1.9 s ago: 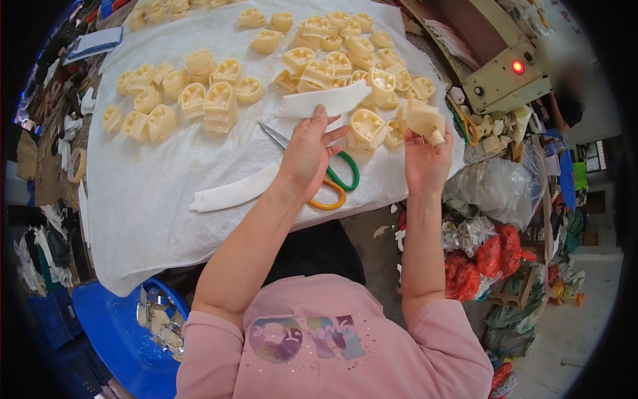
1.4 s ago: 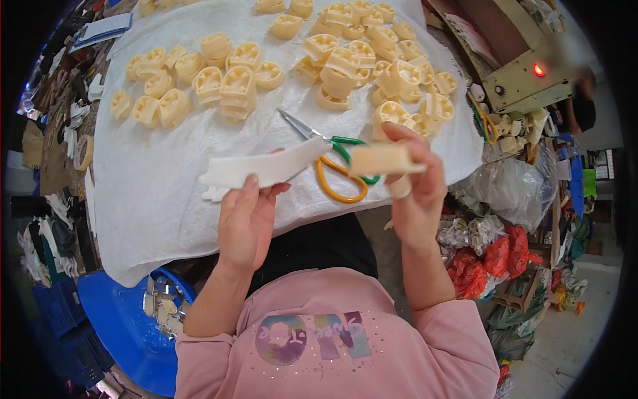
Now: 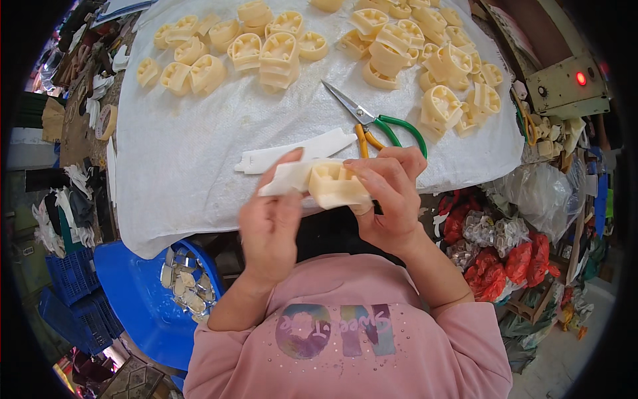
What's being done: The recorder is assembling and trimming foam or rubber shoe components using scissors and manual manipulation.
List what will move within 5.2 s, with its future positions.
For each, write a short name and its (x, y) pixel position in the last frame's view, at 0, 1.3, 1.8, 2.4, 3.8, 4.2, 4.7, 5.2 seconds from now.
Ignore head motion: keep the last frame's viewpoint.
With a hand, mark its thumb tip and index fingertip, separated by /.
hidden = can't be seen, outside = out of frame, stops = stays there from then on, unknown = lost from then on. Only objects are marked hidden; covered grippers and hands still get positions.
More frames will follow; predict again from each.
cream plastic shoe heel: (337, 186) (339, 193) (337, 203) (351, 208) (337, 199) (349, 211) (352, 203) (355, 205)
curved white and silver wrapping strip: (299, 176) (325, 197) (326, 200) (338, 200) (356, 176) (370, 187) (360, 189) (364, 197)
left hand: (289, 188)/(304, 161) (309, 193)/(323, 166) (336, 195)/(348, 189) (336, 208)/(333, 196) (330, 212)/(333, 214) (339, 229)/(343, 229) (349, 224)/(348, 226) (337, 215)/(341, 215)
right hand: (351, 191)/(349, 174) (358, 205)/(343, 193) (356, 218)/(342, 207) (358, 215)/(351, 198) (387, 197)/(392, 164) (400, 191)/(385, 173) (383, 213)/(371, 189) (373, 197)/(355, 166)

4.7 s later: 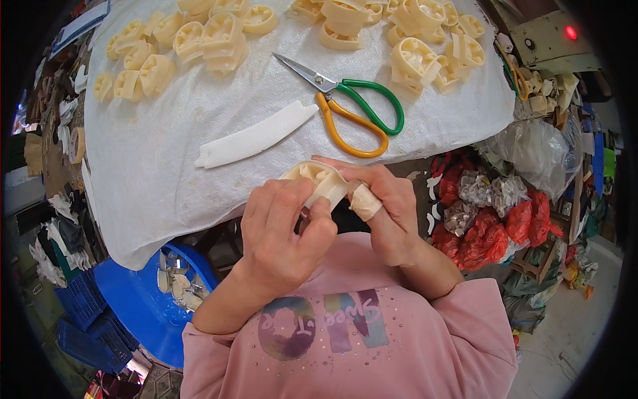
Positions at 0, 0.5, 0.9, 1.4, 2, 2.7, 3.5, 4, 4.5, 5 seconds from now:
cream plastic shoe heel: (317, 186) (323, 186) (318, 176) (321, 175) (336, 197) (346, 157) (321, 188) (318, 196) (321, 192) (312, 185)
curved white and silver wrapping strip: (325, 168) (333, 176) (322, 173) (317, 167) (330, 183) (339, 139) (312, 162) (316, 169) (316, 166) (305, 154)
left hand: (318, 208)/(316, 212) (305, 199)/(306, 200) (307, 190)/(306, 188) (310, 178)/(302, 167) (321, 187)/(315, 177) (319, 224)/(329, 176) (305, 154)/(320, 129) (251, 165)/(304, 117) (300, 156)/(299, 116) (284, 152)/(296, 122)
right hand: (354, 193)/(337, 167) (341, 175)/(320, 141) (320, 165)/(310, 130) (329, 159)/(328, 149) (339, 158)/(340, 161) (345, 175)/(351, 87) (320, 205)/(315, 136) (330, 156)/(308, 135) (321, 164)/(300, 147) (327, 176)/(300, 143)

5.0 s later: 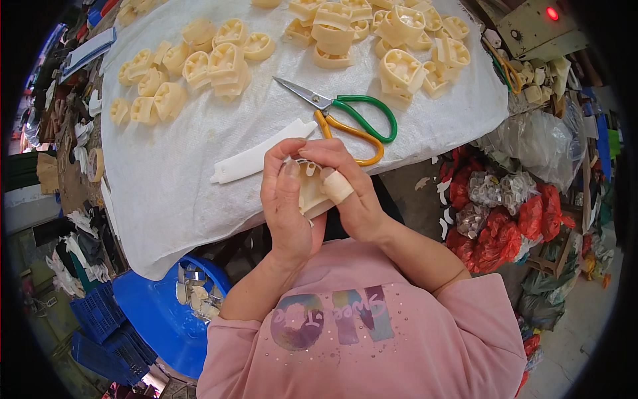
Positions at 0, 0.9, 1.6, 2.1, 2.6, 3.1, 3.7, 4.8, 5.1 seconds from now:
scissors with green and yellow handles: (328, 107) (328, 107) (328, 107) (328, 107) (328, 107) (328, 107) (328, 107) (362, 211) (360, 207)
cream plastic shoe heel: (314, 192) (299, 174) (319, 182) (321, 187) (320, 171) (316, 164) (261, 180) (279, 181) (281, 180)
curved white and silver wrapping strip: (306, 165) (288, 146) (318, 161) (328, 160) (328, 144) (320, 145) (259, 200) stops
left hand: (287, 164)/(297, 138) (234, 160)/(293, 124) (323, 201)/(307, 152) (331, 195)/(309, 159) (329, 178)/(304, 142) (323, 174)/(298, 128) (262, 210)/(250, 148) (300, 203)/(264, 158) (302, 202)/(265, 160)
right hand: (326, 183)/(301, 156) (347, 148)/(317, 120) (332, 144)/(325, 150) (343, 154)/(320, 164) (345, 147)/(316, 136) (321, 174)/(320, 132) (371, 136)/(354, 110) (366, 242)/(351, 206) (361, 247)/(348, 207)

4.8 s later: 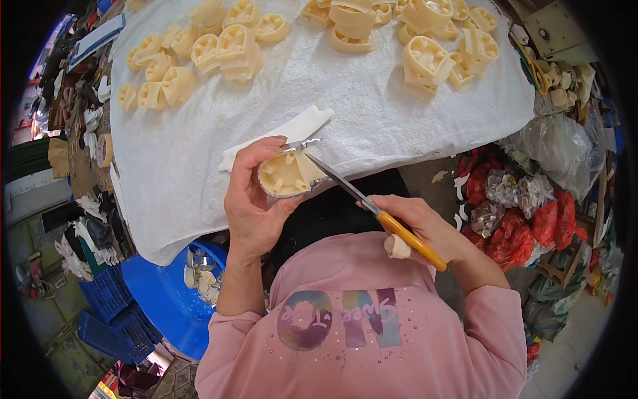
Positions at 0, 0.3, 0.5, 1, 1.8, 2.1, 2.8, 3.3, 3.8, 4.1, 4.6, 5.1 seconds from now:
scissors with green and yellow handles: (377, 210) (375, 207) (372, 207) (387, 209) (403, 198) (403, 194) (491, 120) (458, 118) (453, 76) (429, 70) (370, 96) (358, 102)
cream plastic shoe heel: (289, 173) (292, 171) (292, 172) (293, 168) (300, 176) (301, 173) (373, 142) (366, 141) (364, 143) (363, 140) (187, 226) hidden
curved white and silver wrapping strip: (267, 191) (269, 190) (268, 190) (269, 187) (275, 191) (276, 188) (365, 158) (353, 155) (353, 158) (353, 156) (191, 229) hidden
left hand: (311, 197)/(274, 147) (314, 196)/(275, 149) (314, 195)/(278, 153) (311, 194)/(275, 144) (314, 204)/(295, 151) (317, 203)/(296, 147) (362, 160)/(367, 120) (350, 164)/(363, 121) (352, 165)/(359, 122) (352, 164)/(357, 120) (201, 234)/(172, 229) (192, 285)/(178, 293)
right hand: (379, 241)/(365, 202) (373, 246)/(363, 203) (373, 243)/(360, 206) (388, 239)/(375, 200) (435, 213)/(408, 180) (422, 202)/(414, 177) (497, 176)/(471, 106) (439, 142)/(442, 100) (438, 97)/(435, 63) (415, 96)/(412, 64) (371, 126)/(375, 84) (377, 117)/(372, 95)

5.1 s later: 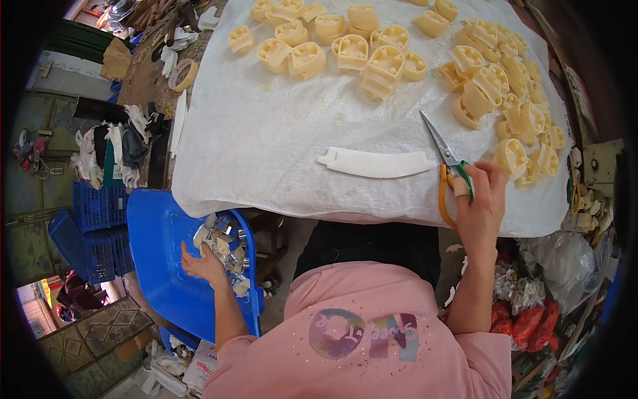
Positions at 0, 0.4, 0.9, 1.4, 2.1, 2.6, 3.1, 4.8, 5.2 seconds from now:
curved white and silver wrapping strip: (377, 165) (377, 165) (366, 163) (365, 160) (421, 174) (470, 154) (505, 154) (435, 178) (429, 171)
cream plastic shoe heel: (511, 159) (511, 159) (511, 159) (511, 159) (511, 159) (510, 154) (552, 167) (435, 209) (433, 207)
left hand: (204, 245)/(185, 245) (295, 181)/(292, 163) (349, 185)/(354, 173) (355, 183)/(367, 174) (419, 195)/(424, 206) (450, 151)/(472, 147) (497, 157)/(508, 157) (434, 182)/(442, 177) (433, 176)/(443, 178)
right hand: (462, 185)/(468, 167) (378, 181)/(385, 170) (381, 176)/(383, 170) (384, 175)/(383, 166) (431, 205)/(439, 193) (516, 182)/(510, 154) (551, 179)/(558, 171) (430, 231)/(421, 225) (427, 230)/(420, 224)

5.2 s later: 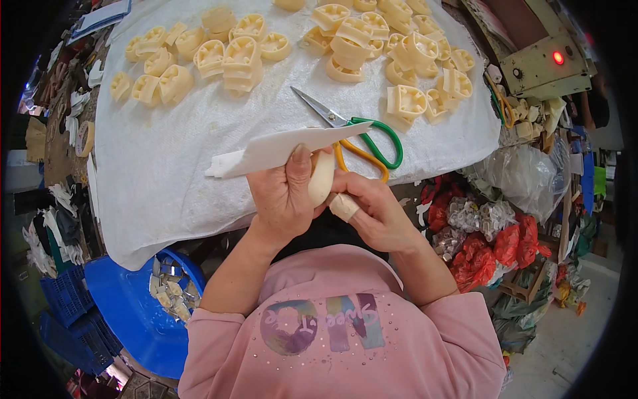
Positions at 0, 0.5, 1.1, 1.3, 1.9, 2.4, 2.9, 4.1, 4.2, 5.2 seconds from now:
curved white and silver wrapping strip: (299, 144) (288, 140) (268, 151) (269, 165) (265, 174) (263, 177) (270, 184) (289, 203) (289, 202) (300, 193)
cream plastic shoe heel: (321, 178) (321, 181) (337, 186) (313, 189) (307, 189) (300, 181) (297, 184) (304, 201) (304, 201) (316, 204)
left hand: (301, 147)/(324, 144) (268, 146)/(312, 139) (256, 157)/(272, 129) (263, 172)/(287, 137) (257, 185)/(290, 145) (259, 186)/(277, 151) (264, 188)/(280, 170) (280, 194)/(312, 172) (282, 193)/(316, 174) (299, 199)/(297, 188)
right hand: (330, 204)/(321, 199) (332, 187)/(318, 156) (343, 188)/(362, 150) (327, 181)/(328, 170) (323, 186)/(318, 170) (317, 184)/(309, 161) (325, 200)/(299, 190) (324, 210)/(306, 202) (325, 211)/(307, 204) (334, 204)/(315, 188)

